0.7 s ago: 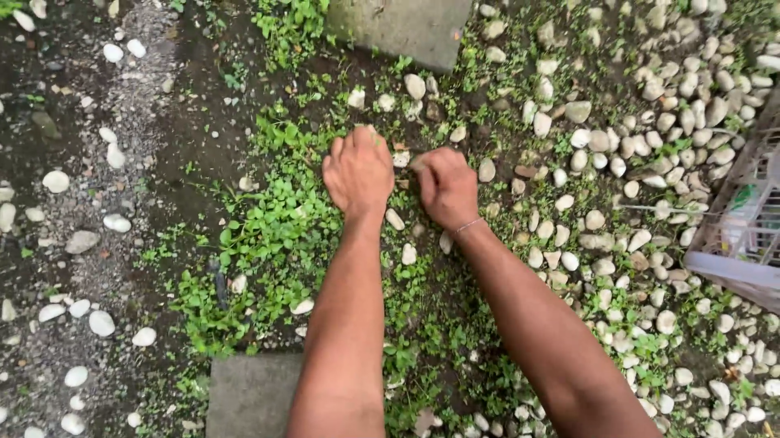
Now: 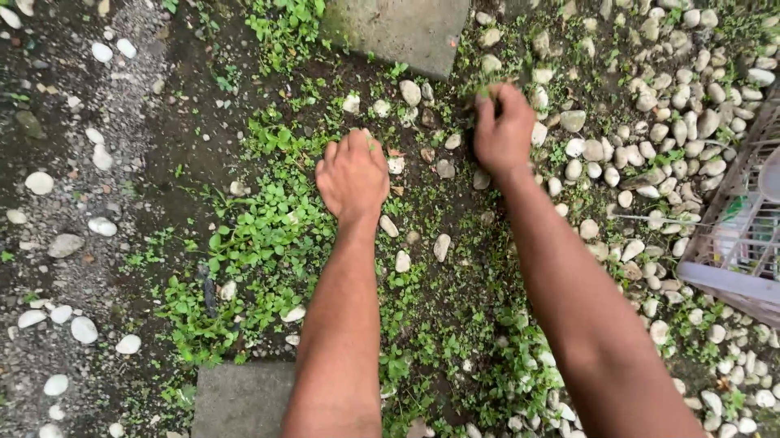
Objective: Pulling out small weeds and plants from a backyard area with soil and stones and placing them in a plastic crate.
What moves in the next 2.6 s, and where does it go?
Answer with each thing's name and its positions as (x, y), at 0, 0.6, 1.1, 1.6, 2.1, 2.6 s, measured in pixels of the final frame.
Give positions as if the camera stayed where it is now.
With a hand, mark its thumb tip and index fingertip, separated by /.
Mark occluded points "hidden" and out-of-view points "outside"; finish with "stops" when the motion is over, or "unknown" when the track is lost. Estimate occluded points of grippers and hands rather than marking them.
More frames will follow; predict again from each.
small bunch of green weeds: (483, 95) (426, 153) (429, 143) (440, 153) stops
small green weed sprig: hidden hidden hidden (375, 129) (326, 131) (385, 151)
left hand: (370, 140)/(361, 151) (368, 137)/(365, 148) (369, 141)/(367, 154) (382, 133)/(373, 146) (336, 135)/(312, 143) (391, 146)/(372, 155)
right hand: (483, 94)/(478, 107) (424, 153)/(426, 160) (425, 142)/(432, 150) (433, 137)/(435, 149) stops

